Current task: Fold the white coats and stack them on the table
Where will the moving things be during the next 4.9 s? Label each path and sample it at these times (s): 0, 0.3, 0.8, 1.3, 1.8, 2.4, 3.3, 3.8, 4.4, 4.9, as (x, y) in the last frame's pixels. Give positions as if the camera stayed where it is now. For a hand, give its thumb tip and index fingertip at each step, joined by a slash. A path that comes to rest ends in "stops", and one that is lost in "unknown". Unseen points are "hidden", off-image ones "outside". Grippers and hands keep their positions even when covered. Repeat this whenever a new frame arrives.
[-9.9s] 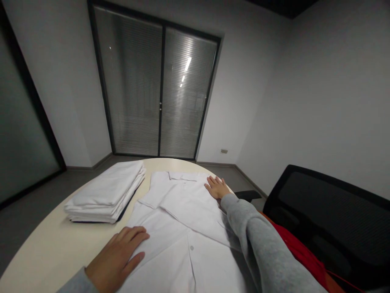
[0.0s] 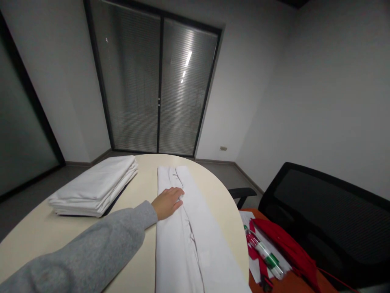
white coat: (189, 236) (188, 235) (179, 231) (177, 231) (179, 224) stops
left hand: (181, 202)/(185, 196) (181, 202)/(185, 192) (180, 219)/(180, 200) (182, 221)/(180, 201) (182, 220)/(181, 201) stops

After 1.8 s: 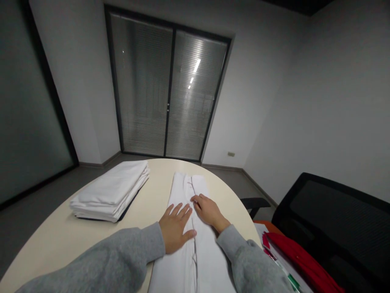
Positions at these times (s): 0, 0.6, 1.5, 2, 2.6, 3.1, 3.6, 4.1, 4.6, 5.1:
white coat: (192, 234) (191, 234) (192, 235) (192, 234) (192, 235) (192, 235) (191, 234) (188, 227) (188, 222) (189, 213)
left hand: (196, 231)/(193, 210) (196, 232)/(193, 211) (196, 230)/(194, 208) (196, 229)/(194, 208) (196, 229)/(195, 208) (196, 229)/(194, 208) (192, 209)/(192, 199) (189, 192)/(189, 186) (180, 176)/(176, 169) (178, 175)/(174, 167)
right hand: (196, 203)/(191, 201) (197, 200)/(195, 200) (194, 204)/(191, 198) (194, 204)/(191, 197) (195, 204)/(192, 196) (194, 204)/(192, 196) (192, 204)/(190, 196) (187, 208)/(189, 193) (189, 205)/(186, 195) (201, 181)/(204, 175)

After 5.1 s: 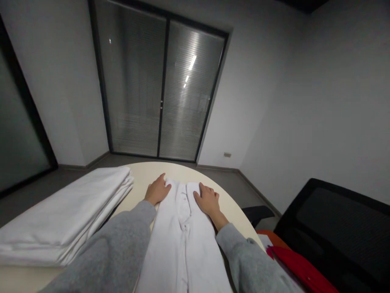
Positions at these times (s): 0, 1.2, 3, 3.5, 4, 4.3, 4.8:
white coat: (183, 238) (183, 240) outside outside outside outside outside
left hand: (170, 186)/(165, 175) (181, 173)/(178, 168) unknown
right hand: (198, 194)/(202, 185) (200, 186)/(199, 180) unknown

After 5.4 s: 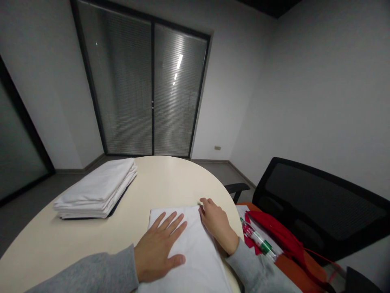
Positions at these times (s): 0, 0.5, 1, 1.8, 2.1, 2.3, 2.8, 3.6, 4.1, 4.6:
white coat: (183, 251) (179, 253) (170, 255) (173, 230) (173, 228) (174, 225) (176, 225) (166, 229) (169, 234) (165, 236)
left hand: (183, 260)/(188, 225) (174, 258)/(180, 226) (179, 276)/(186, 233) (181, 263)/(191, 232) (179, 262)/(190, 231) (181, 259)/(191, 231) (180, 259)/(193, 233) (177, 264)/(188, 227) (171, 252)/(177, 239) (136, 218)/(140, 220)
right hand: (203, 208)/(199, 203) (175, 227)/(175, 208) (170, 217)/(175, 201) (178, 200)/(175, 194) (182, 194)/(183, 194) (181, 202)/(182, 198) (182, 208)/(182, 202) (183, 225)/(181, 226) (187, 248)/(181, 243) (183, 254)/(177, 247)

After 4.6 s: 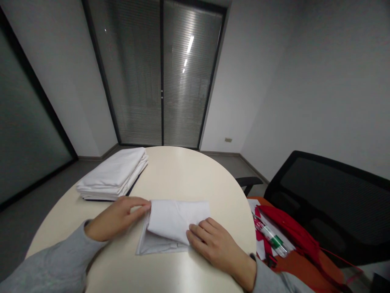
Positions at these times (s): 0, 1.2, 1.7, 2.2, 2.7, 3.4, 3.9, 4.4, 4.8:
white coat: (177, 225) (177, 226) (177, 225) (184, 226) (187, 214) (202, 195) (208, 182) (210, 172) (210, 172)
left hand: (149, 206)/(152, 207) (177, 234)/(181, 209) (152, 225)/(149, 199) (157, 215)/(157, 190) (157, 197)/(159, 184) (166, 227)/(186, 220) unknown
right hand: (194, 242)/(188, 235) (178, 236)/(183, 207) (191, 238)/(192, 212) (200, 217)/(195, 202) (204, 215)/(203, 207) (191, 198)/(191, 179) (200, 185)/(199, 170) (200, 171)/(203, 163) (201, 170)/(203, 164)

